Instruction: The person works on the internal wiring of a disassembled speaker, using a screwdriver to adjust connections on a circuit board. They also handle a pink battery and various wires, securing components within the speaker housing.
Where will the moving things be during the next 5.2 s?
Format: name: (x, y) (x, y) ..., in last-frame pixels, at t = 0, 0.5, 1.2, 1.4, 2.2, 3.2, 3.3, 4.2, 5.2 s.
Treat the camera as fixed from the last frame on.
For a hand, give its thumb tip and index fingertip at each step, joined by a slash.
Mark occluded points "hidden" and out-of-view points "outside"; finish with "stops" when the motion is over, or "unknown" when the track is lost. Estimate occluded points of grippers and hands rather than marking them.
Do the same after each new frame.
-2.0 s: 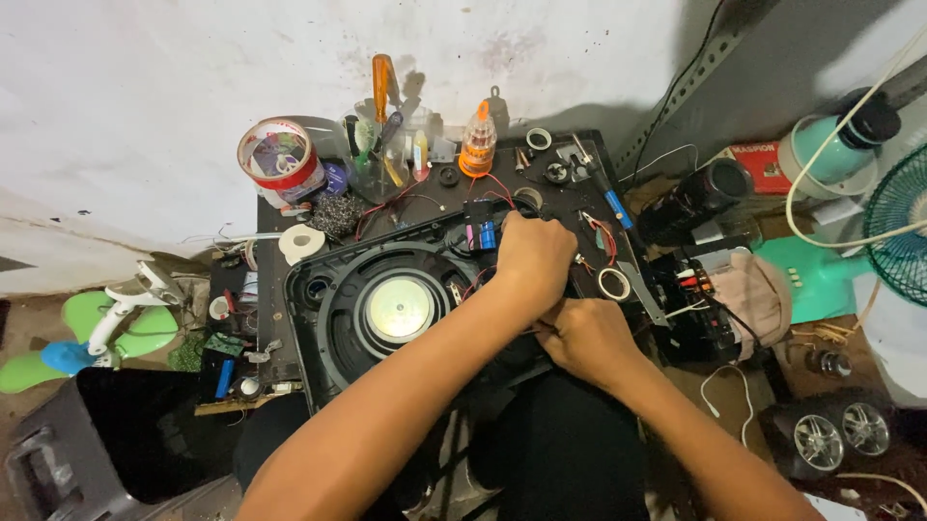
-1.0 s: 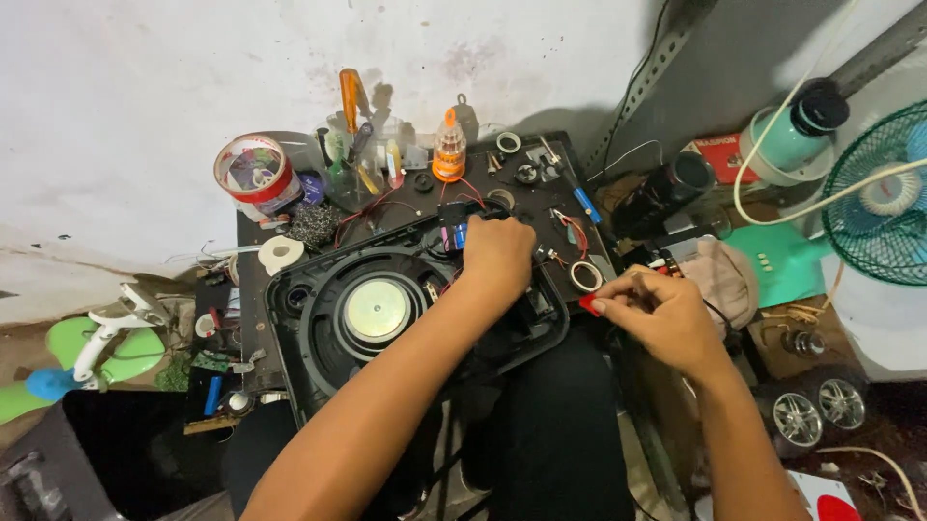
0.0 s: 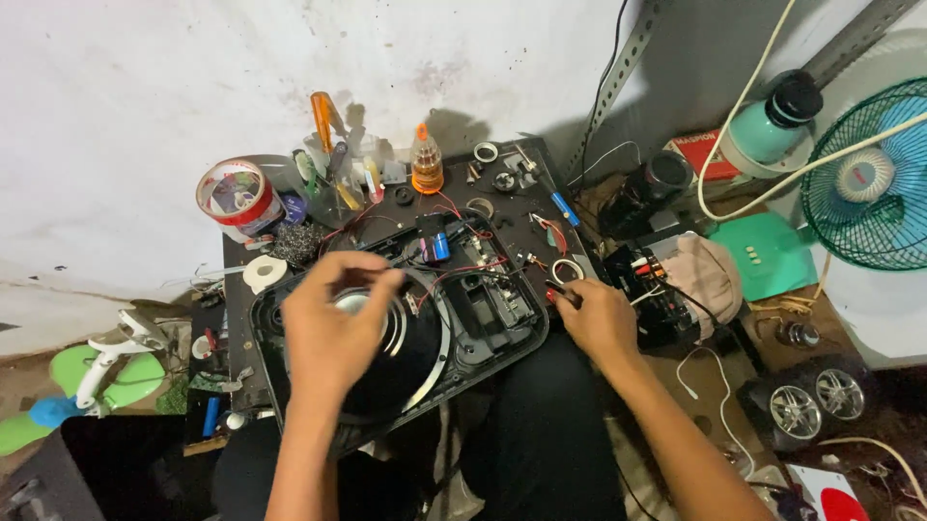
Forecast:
pink and blue battery pack: (435, 247) (435, 247) (430, 248) (429, 249) (437, 244) (512, 289) (513, 289) (509, 291) (498, 310)
strip of black tape: hidden hidden (293, 287) (282, 306) (240, 294) stops
left hand: (394, 277)/(384, 269) (315, 245)/(305, 240) (254, 236)/(294, 251) (220, 238)/(269, 250) (193, 245)/(248, 248) stops
right hand: (560, 302)/(562, 294) (547, 261)/(531, 269) (377, 250)/(392, 243) (429, 239)/(451, 229) (429, 234)/(457, 218) (506, 301)/(518, 284) (503, 298)/(518, 280) (504, 299)/(515, 281) (493, 327)/(509, 314)

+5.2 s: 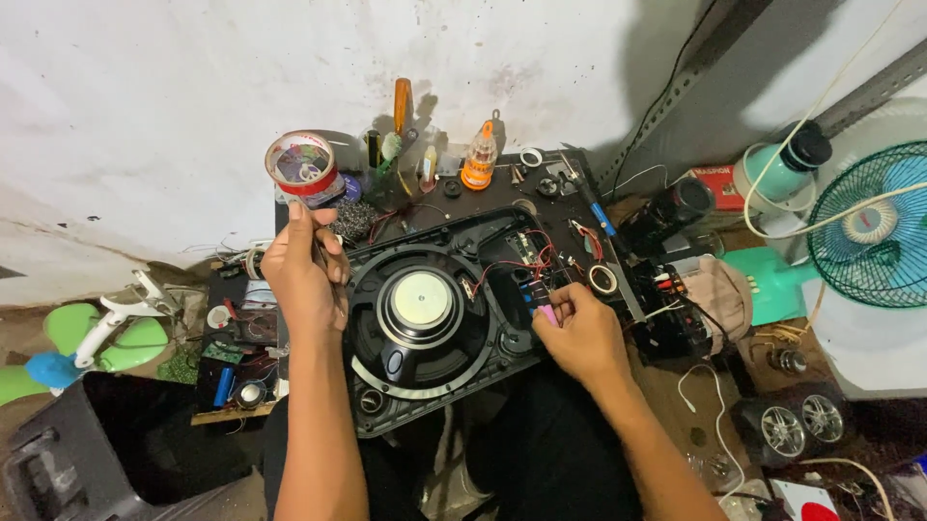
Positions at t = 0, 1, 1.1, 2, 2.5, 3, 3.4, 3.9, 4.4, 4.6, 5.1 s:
strip of black tape: (322, 252) (322, 254) (321, 252) hidden hidden hidden hidden hidden hidden (374, 232) (405, 248)
left hand: (295, 203)/(336, 211) (296, 204)/(336, 212) (296, 204)/(336, 212) (366, 244)/(372, 248) (379, 236)/(385, 240) (382, 232)/(394, 243) (380, 233)/(394, 253) (379, 236)/(386, 243) (357, 216)/(373, 219) (357, 197)/(386, 204) (376, 209)/(421, 209)
right hand: (539, 319)/(553, 309) (536, 318)/(549, 306) (536, 316)/(548, 303) (534, 312)/(544, 294) (544, 325)/(539, 286) (540, 324)/(542, 286) (539, 311)/(539, 286) (544, 303)/(557, 272) (558, 289)/(567, 274) (566, 273)/(571, 262) (406, 266)/(403, 257)

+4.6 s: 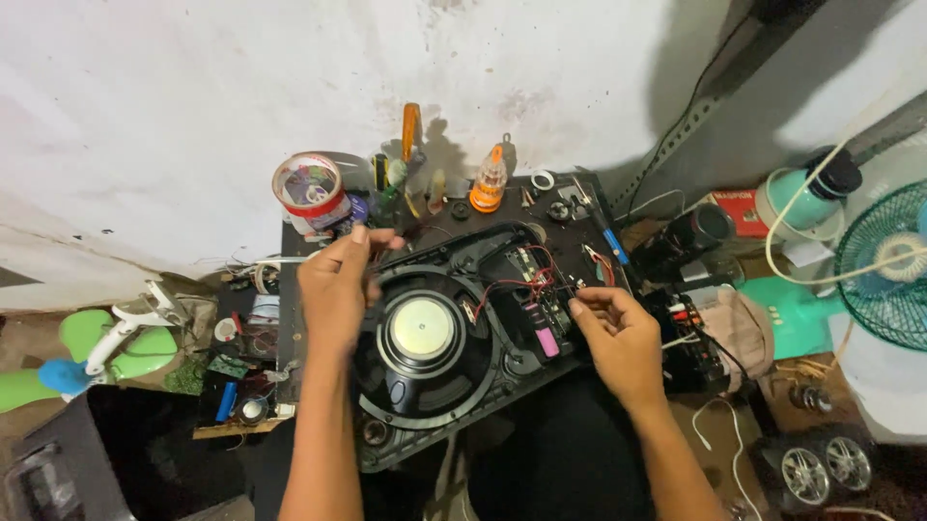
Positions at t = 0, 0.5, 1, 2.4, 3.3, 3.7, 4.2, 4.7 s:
strip of black tape: (375, 262) (405, 280) (413, 127) hidden hidden hidden hidden hidden
left hand: (358, 227)/(389, 233) (375, 242)/(423, 241) (268, 235)/(293, 216) (234, 240)/(256, 230) (314, 185)/(313, 190) (326, 186)/(314, 183) (314, 185)/(304, 182) (309, 171)/(301, 161)
right hand: (573, 306)/(580, 295) (406, 298)/(404, 287) (421, 111)/(414, 104) (587, 259)/(588, 254) (594, 295)/(593, 289) stops

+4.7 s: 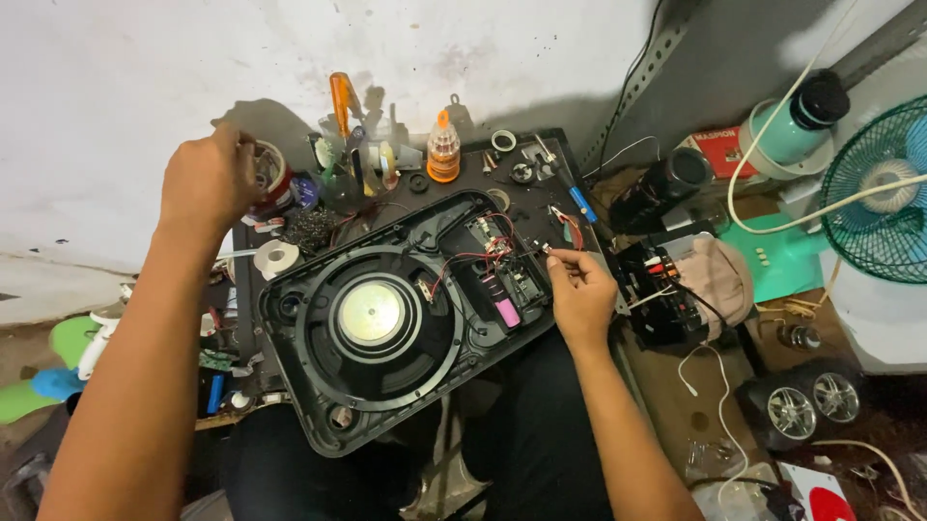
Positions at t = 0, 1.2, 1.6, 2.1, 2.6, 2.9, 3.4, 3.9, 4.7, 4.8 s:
tiny screw: hidden (517, 364) (545, 318) (532, 314) (519, 310) (515, 307) (517, 306) (518, 306) hidden hidden
left hand: (246, 158)/(237, 148) (507, 366)/(513, 357) (518, 343)/(481, 278) (512, 326)/(484, 272) (512, 326)/(485, 271) (511, 327)/(484, 272) (510, 327)/(483, 272) (513, 328)/(485, 274) (497, 316)/(478, 273) (500, 321)/(475, 271)
right hand: (553, 260)/(548, 255) (527, 370)/(519, 367) (549, 328)/(546, 318) (530, 316)/(536, 292) (525, 317)/(523, 302) (526, 313)/(514, 299) (520, 311)/(512, 301) (520, 310)/(517, 310) (550, 311)/(545, 308) (550, 315)/(547, 311)

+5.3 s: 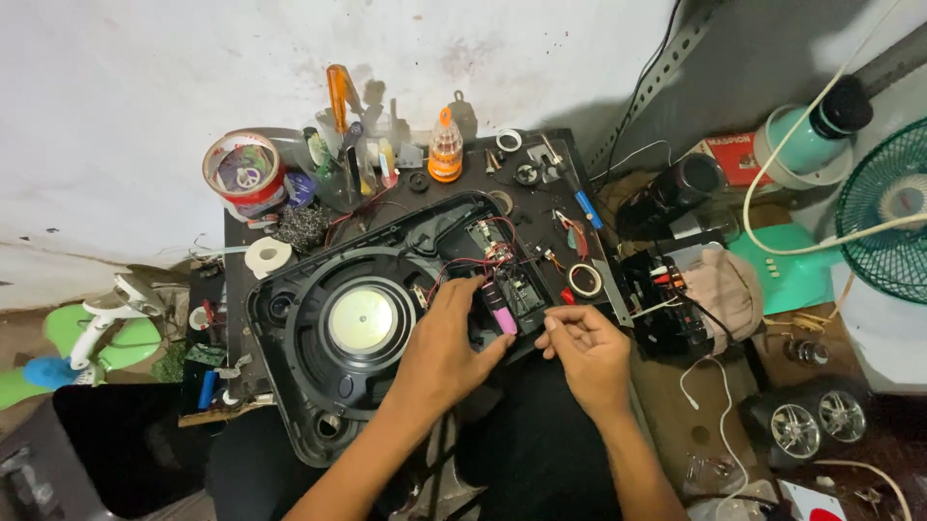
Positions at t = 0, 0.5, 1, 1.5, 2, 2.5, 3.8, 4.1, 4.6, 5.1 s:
left hand: (507, 340)/(481, 277) (511, 351)/(513, 344) (512, 355)/(518, 342) (509, 350)/(516, 342) (507, 349)/(514, 346) (507, 352)/(513, 345) (507, 339)/(467, 258) (508, 340)/(469, 256) (509, 336)/(480, 253) (505, 339)/(476, 254)
right hand: (548, 319)/(543, 315) (533, 348)/(528, 339) (518, 355)/(515, 347) (522, 352)/(526, 347) (518, 351)/(517, 343) (519, 350)/(517, 343) (527, 331)/(519, 332) stops

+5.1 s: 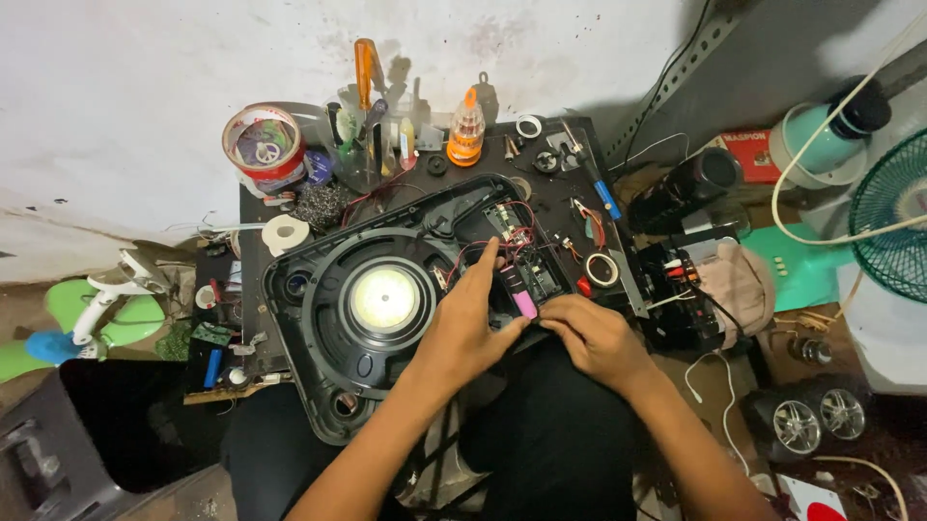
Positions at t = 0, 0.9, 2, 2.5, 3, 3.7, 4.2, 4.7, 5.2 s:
left hand: (521, 325)/(496, 238) (525, 325)/(496, 240) (525, 320)/(495, 238) (514, 319)/(492, 246) (510, 312)/(493, 245) (523, 320)/(496, 235) (523, 320)/(499, 239) (522, 318)/(499, 242) (516, 299)/(499, 246)

